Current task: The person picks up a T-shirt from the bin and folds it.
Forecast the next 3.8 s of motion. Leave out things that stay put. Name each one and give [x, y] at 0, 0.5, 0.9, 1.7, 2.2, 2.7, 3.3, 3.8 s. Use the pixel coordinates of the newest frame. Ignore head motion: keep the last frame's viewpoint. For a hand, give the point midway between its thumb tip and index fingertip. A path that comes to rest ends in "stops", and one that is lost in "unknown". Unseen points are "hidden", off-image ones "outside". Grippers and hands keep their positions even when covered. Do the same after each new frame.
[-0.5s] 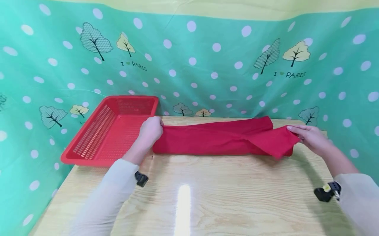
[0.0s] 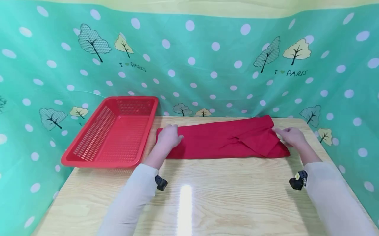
left hand: [175, 133] [180, 143] [173, 141] [190, 141] [193, 145] [189, 147] [186, 146] [181, 144]

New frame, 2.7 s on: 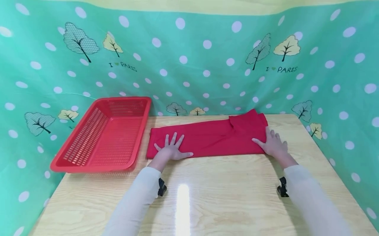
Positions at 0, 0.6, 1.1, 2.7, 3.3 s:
red T-shirt: [213, 138] [215, 139] [217, 138] [201, 138] hidden
left hand: [184, 146] [181, 146] [175, 144] [197, 141] unknown
right hand: [258, 134] [270, 135] [268, 122] [201, 155] unknown

